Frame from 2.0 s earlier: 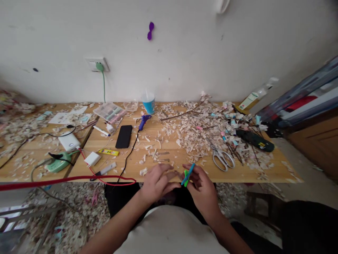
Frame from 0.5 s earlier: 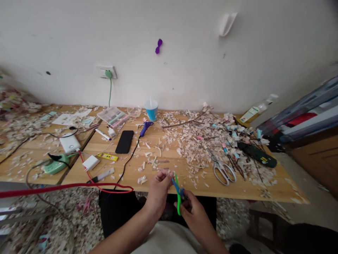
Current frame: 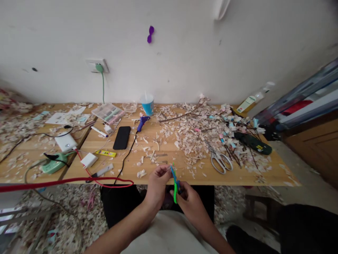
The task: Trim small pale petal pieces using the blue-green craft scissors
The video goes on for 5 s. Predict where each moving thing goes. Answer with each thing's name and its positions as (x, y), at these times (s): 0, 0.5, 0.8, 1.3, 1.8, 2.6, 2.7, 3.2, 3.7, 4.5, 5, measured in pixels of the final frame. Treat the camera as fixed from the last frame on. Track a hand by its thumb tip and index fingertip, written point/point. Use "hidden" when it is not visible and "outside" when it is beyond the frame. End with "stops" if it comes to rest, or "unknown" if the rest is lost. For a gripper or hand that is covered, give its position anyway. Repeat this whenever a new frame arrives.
right hand: (173, 192)/(173, 188) (174, 191)/(171, 186) (174, 190)/(170, 186) (175, 190)/(171, 184) (177, 189)/(173, 182) (179, 189)/(176, 181) (179, 190)/(176, 182) (180, 189)/(176, 182) (174, 190)/(173, 189) (174, 188)/(173, 187) (176, 188)/(173, 184)

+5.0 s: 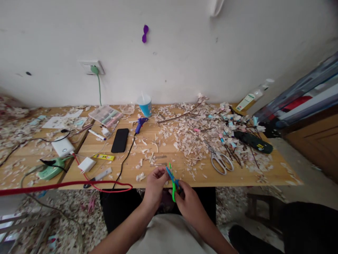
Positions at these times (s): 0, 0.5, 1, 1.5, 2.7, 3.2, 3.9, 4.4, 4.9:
small pale petal piece: (166, 170) (166, 172) (166, 174) (166, 175) (168, 178) (167, 175) stops
left hand: (171, 172)/(170, 171) (170, 172)/(169, 172) (170, 175)/(170, 174) (169, 177)/(170, 177) (172, 178)/(171, 179) (170, 179)/(171, 179) (170, 179)/(171, 178) (171, 176)/(168, 176) (170, 178)/(169, 174)
right hand: (176, 191)/(173, 187) (177, 191)/(174, 184) (179, 192)/(176, 185) (181, 193)/(177, 186) (185, 195)/(182, 192) (184, 193)/(181, 191) (183, 192)/(181, 187) (185, 191)/(182, 190) (185, 192)/(183, 189)

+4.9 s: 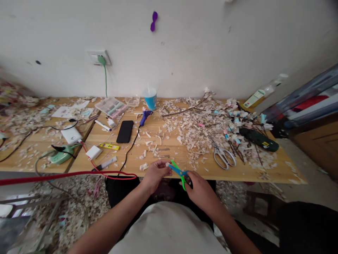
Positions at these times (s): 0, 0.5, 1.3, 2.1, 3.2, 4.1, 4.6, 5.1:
left hand: (173, 167)/(171, 164) (170, 164)/(171, 167) (171, 169)/(172, 170) (169, 169)/(171, 172) (173, 166)/(170, 165) stops
right hand: (186, 182)/(184, 179) (183, 181)/(181, 179) (181, 184)/(180, 181) (183, 184)/(181, 182) (179, 187)/(180, 185) (186, 183)/(185, 186) (179, 188)/(179, 186) (179, 187)/(177, 183)

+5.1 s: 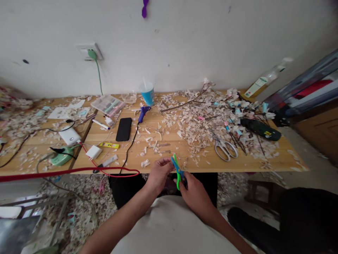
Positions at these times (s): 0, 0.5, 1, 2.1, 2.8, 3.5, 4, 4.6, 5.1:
blue-green craft scissors: (178, 171) (178, 171) (180, 172) (187, 171) (180, 174) (181, 174) (180, 172) (180, 172) (187, 174)
right hand: (181, 181)/(179, 178) (180, 182)/(179, 179) (182, 182)/(180, 177) (186, 180)/(186, 179) (181, 184)/(181, 183) (181, 185)/(181, 181) (182, 182)/(180, 177) (183, 182)/(181, 179) (189, 184)/(188, 181)

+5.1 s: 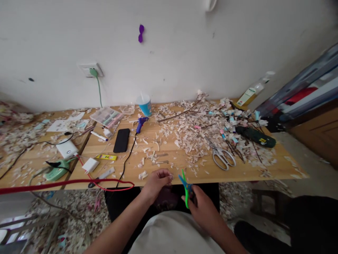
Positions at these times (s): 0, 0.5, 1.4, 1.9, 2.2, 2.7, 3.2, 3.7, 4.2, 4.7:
blue-green craft scissors: (186, 186) (185, 186) (183, 184) (188, 186) (193, 184) (180, 192) stops
small pale petal piece: (172, 177) (170, 196) (172, 187) (176, 186) (178, 186) (172, 185) (172, 184) (173, 186) (171, 185) (168, 184)
left hand: (174, 176)/(172, 177) (173, 194)/(170, 197) (174, 189)/(167, 174) (177, 189)/(175, 182) (179, 189)/(178, 186) (177, 187)/(173, 183) (179, 189)/(174, 185) (177, 188)/(174, 186) (176, 192)/(172, 186) (174, 190)/(170, 186)

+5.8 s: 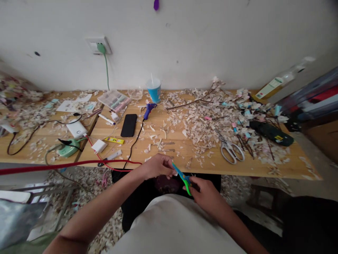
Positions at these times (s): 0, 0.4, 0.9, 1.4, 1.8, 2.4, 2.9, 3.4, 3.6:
small pale petal piece: (176, 171) (176, 168) (175, 167) (173, 165) (176, 165) (175, 163) (174, 164) (176, 165) (177, 167)
left hand: (178, 175)/(175, 172) (178, 170)/(174, 168) (180, 171)/(175, 166) (178, 166)/(174, 164) (181, 167)/(175, 164) (180, 165)/(173, 161) (179, 165)/(172, 161) (180, 165)/(174, 162) (181, 167)/(175, 165)
right hand: (189, 187)/(187, 189) (184, 189)/(186, 187) (181, 189)/(183, 189) (183, 185)/(184, 185) (181, 187)/(181, 188) (180, 188)/(181, 189) (182, 186)/(182, 189) (182, 187)/(183, 189) (186, 186)/(185, 190)

